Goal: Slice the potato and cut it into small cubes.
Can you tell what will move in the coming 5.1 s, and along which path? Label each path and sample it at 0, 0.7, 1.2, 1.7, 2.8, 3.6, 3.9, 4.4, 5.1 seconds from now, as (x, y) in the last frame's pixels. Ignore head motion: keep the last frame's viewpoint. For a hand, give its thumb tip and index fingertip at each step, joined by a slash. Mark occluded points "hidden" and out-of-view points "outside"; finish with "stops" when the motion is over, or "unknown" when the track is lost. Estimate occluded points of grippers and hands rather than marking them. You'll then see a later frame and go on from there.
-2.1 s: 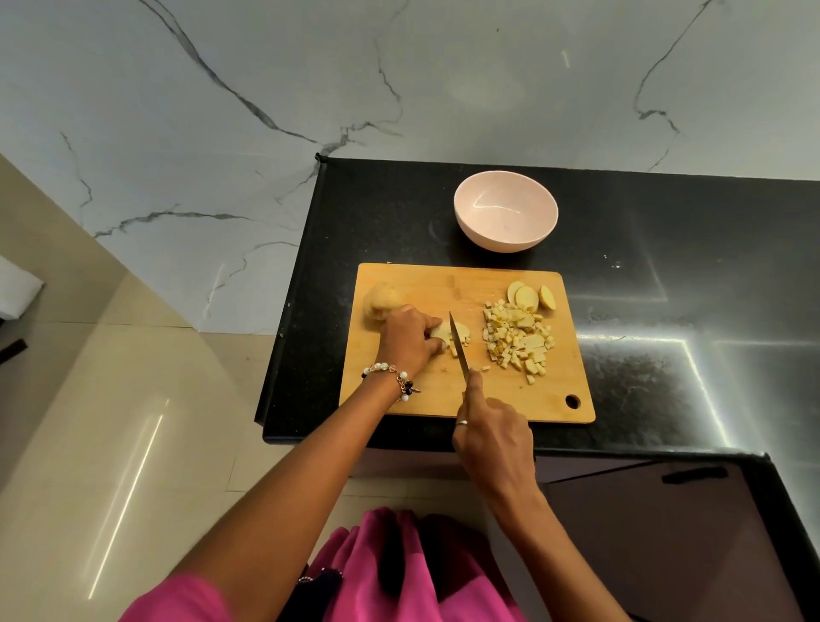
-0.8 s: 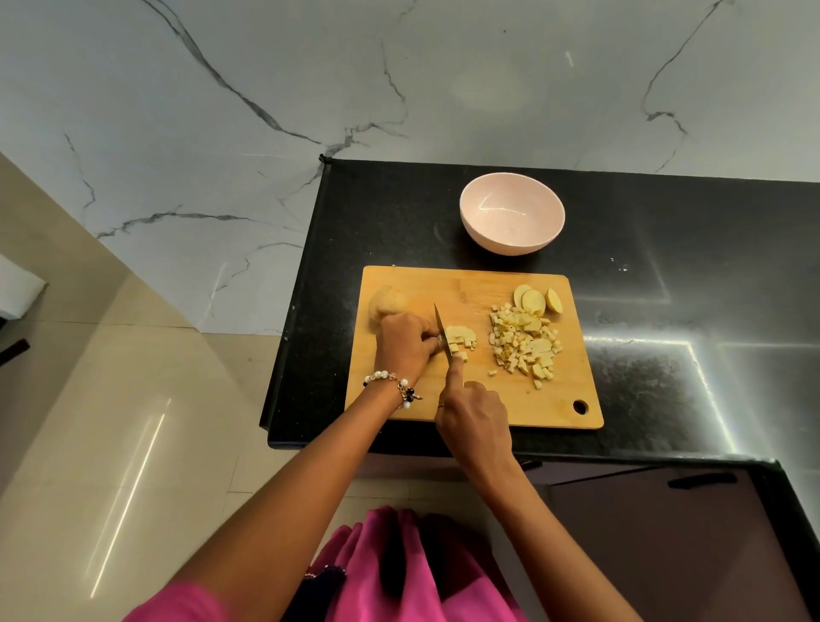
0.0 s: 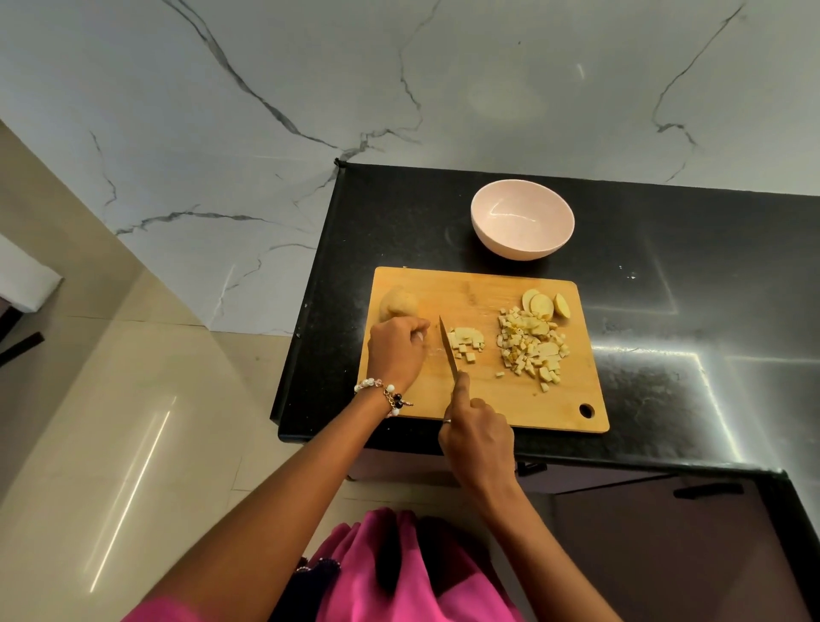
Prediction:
yellow-handled knife: (452, 363) (507, 360) (564, 360) (566, 354) (566, 349) (557, 358) (503, 354) (510, 365) (470, 354)
partly diced potato slice: (466, 342) (512, 343) hidden hidden hidden hidden hidden hidden hidden
round potato slice: (542, 307) (542, 307) (542, 307) (541, 303) (540, 298) (502, 315) (452, 343) stops
left hand: (417, 328)/(424, 319) (430, 329)/(436, 318) (518, 285)/(519, 280) (547, 304)/(548, 289) (543, 291)/(545, 281) (493, 298)/(500, 294) (453, 320)/(458, 307) (455, 354)/(450, 302) (462, 352)/(454, 304)
right hand: (459, 442)/(464, 392) (516, 388)/(521, 359) (570, 376)/(573, 358) (571, 368)/(577, 352) (567, 363)/(578, 349) (554, 383)/(567, 359) (507, 384)/(515, 356) (511, 400)/(521, 380) (472, 422)/(481, 379)

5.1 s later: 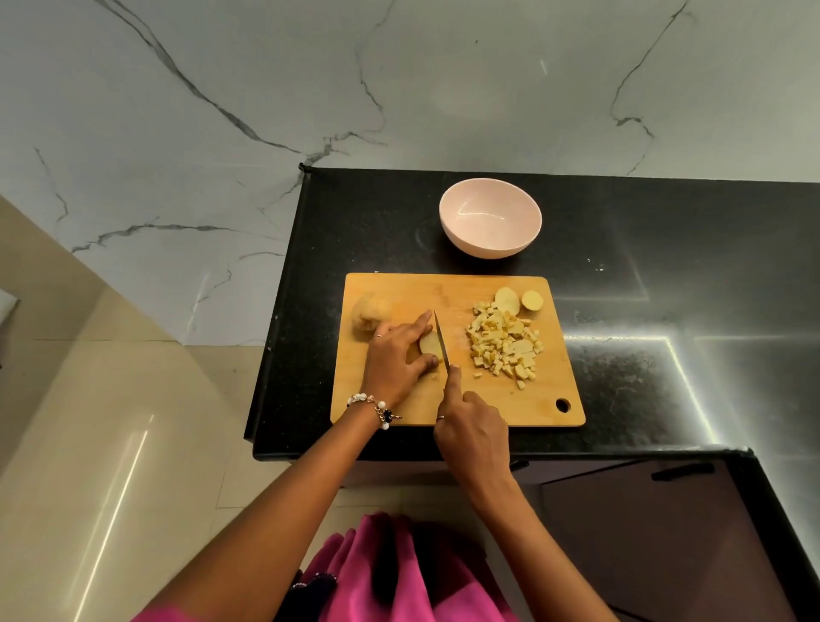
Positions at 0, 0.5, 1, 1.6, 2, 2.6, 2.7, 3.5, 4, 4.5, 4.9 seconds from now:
yellow-handled knife: (446, 357) (450, 377) (442, 356) (446, 363) (438, 359) (436, 358) (432, 355) (430, 362) (444, 389) (469, 373) (455, 360)
left hand: (438, 356)/(426, 307) (438, 356)/(417, 302) (434, 355)/(417, 299) (434, 355)/(409, 297) (433, 352)/(408, 301) (426, 352)/(408, 305) (425, 352)/(409, 306) (422, 349)/(404, 310) (421, 351)/(407, 313) (445, 347)/(422, 328) (437, 355)/(429, 318)
right hand: (451, 425)/(458, 381) (455, 449)/(464, 396) (453, 417)/(459, 371) (453, 416)/(460, 371) (449, 419)/(452, 372) (442, 388)/(445, 342) (442, 385)/(444, 338) (441, 392)/(444, 347) (455, 425)/(460, 380) (473, 407)/(480, 372) (460, 394)/(467, 358)

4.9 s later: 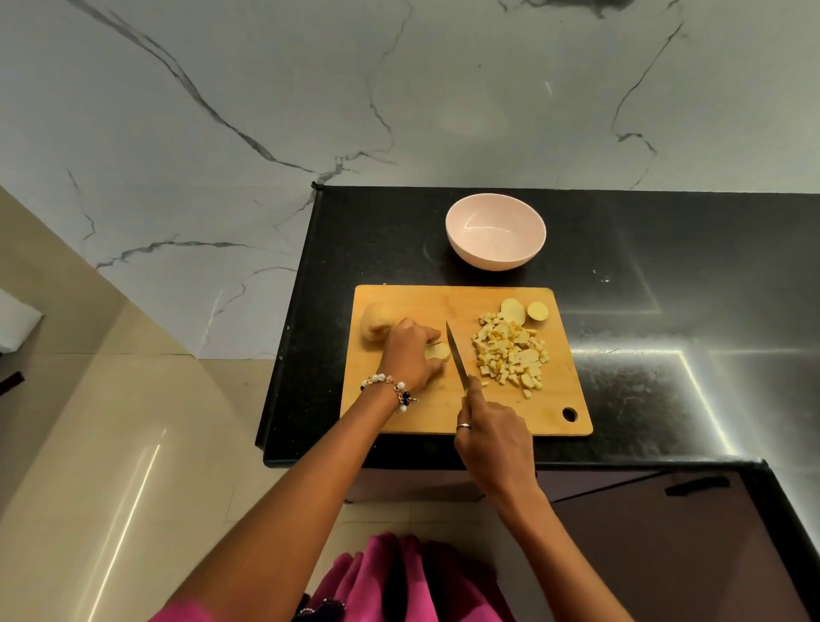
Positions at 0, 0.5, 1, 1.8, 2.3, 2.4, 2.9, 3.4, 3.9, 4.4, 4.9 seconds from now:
yellow-handled knife: (461, 368) (451, 361) (457, 366) (453, 381) (443, 374) (441, 370) (440, 374) (435, 370) (431, 369) (431, 382) (453, 370)
round potato slice: (437, 350) (435, 352) (433, 352) (435, 353) (433, 355) (433, 355) (432, 355) (438, 352) (444, 351) (443, 353) (465, 351)
left hand: (444, 364)/(436, 328) (443, 360)/(433, 331) (440, 365)/(428, 318) (436, 362)/(427, 314) (432, 359)/(416, 307) (431, 359)/(413, 309) (429, 356)/(402, 312) (426, 359)/(401, 313) (424, 355)/(399, 315) (405, 356)/(387, 314) (405, 358)/(396, 315)
right hand: (467, 402)/(473, 367) (465, 414)/(464, 370) (466, 388)/(470, 348) (467, 445)/(472, 395) (450, 401)/(454, 359) (453, 397)/(453, 352) (455, 455)/(456, 404) (442, 414)/(448, 371) (440, 412)/(442, 361) (437, 413)/(445, 369) (462, 401)/(470, 360)

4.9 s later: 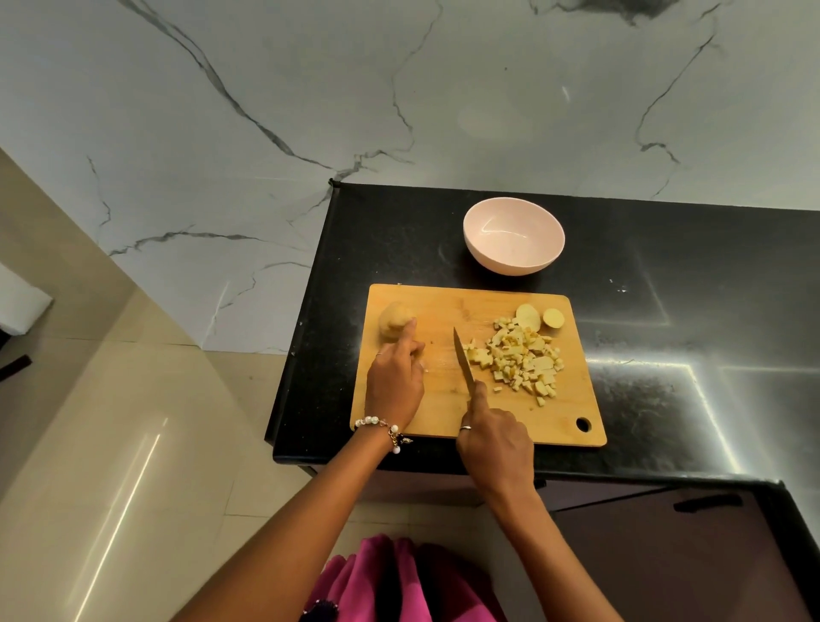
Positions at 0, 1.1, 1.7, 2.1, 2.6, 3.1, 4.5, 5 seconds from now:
yellow-handled knife: (468, 373) (582, 379) (576, 369) (562, 353) (542, 371) (489, 379) (471, 374) (469, 369)
round potato slice: (528, 317) (532, 314) (531, 312) (514, 293) (496, 325) (457, 350) stops
left hand: (418, 359)/(411, 316) (525, 308)/(543, 286) (531, 307)/(540, 290) (512, 287)/(511, 281) (495, 318)/(491, 316) (462, 356)/(452, 340) (459, 366)/(444, 320) (457, 364)/(444, 317)
right hand: (475, 406)/(484, 364) (591, 389)/(572, 380) (581, 376)/(565, 370) (568, 361)/(558, 347) (547, 390)/(554, 367) (495, 406)/(500, 379) (477, 427)/(485, 374) (475, 416)/(482, 376)

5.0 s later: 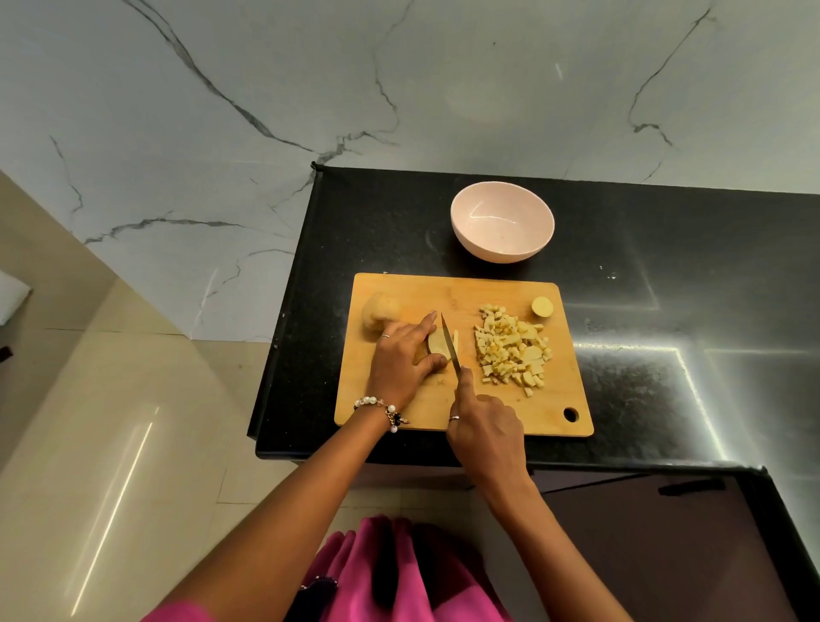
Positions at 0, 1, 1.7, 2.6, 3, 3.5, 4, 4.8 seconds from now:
yellow-handled knife: (456, 360) (449, 360) (450, 366) (451, 375) (439, 357) (462, 377) (470, 370) (481, 368)
left hand: (444, 356)/(430, 308) (439, 356)/(426, 304) (434, 351)/(406, 300) (435, 349)/(401, 302) (434, 348)/(402, 303) (436, 350)/(412, 303) (455, 364)/(440, 315) (460, 358)/(454, 308)
right hand: (462, 409)/(469, 367) (460, 391)/(461, 344) (458, 391)/(462, 348) (457, 444)/(463, 397) (451, 391)/(453, 345) (470, 422)/(476, 379) (479, 402)/(485, 359) (486, 392)/(494, 359)

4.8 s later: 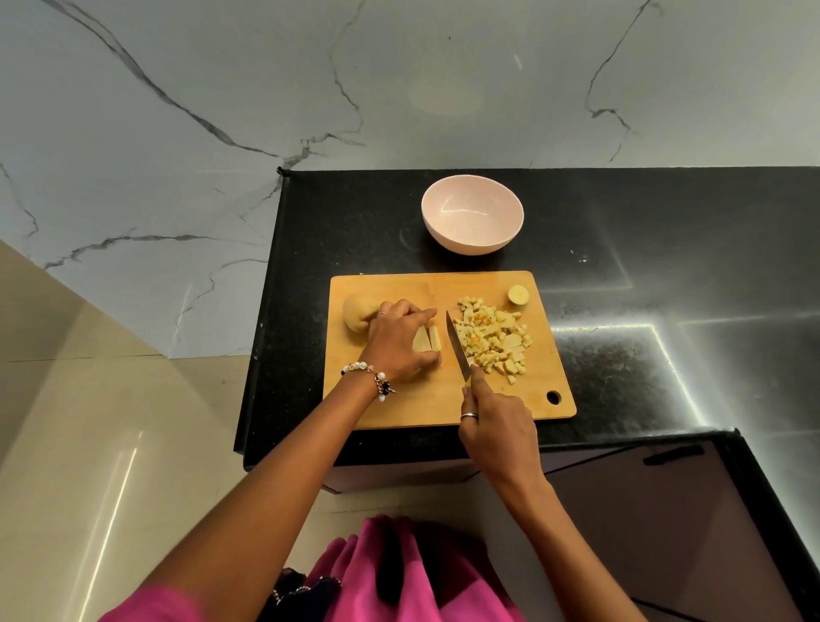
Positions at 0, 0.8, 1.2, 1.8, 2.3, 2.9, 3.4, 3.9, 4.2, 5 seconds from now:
yellow-handled knife: (463, 360) (474, 361) (462, 366) (452, 359) (446, 358) (437, 356) (447, 360) (432, 361) (440, 368) (426, 359)
left hand: (442, 352)/(432, 304) (422, 353)/(443, 330) (436, 353)/(424, 326) (429, 357)/(422, 315) (425, 355)/(422, 320) (431, 354)/(419, 324) (428, 356)/(417, 320) (423, 348)/(416, 322) (424, 352)/(416, 324) (418, 353)/(410, 324)
right hand: (469, 383)/(475, 350) (481, 385)/(488, 354) (468, 395)/(474, 356) (461, 385)/(466, 347) (453, 382)/(460, 342) (453, 406)/(449, 360) (455, 395)/(458, 349) (446, 431)/(449, 376) (455, 446)/(459, 394) (439, 394)/(436, 345)

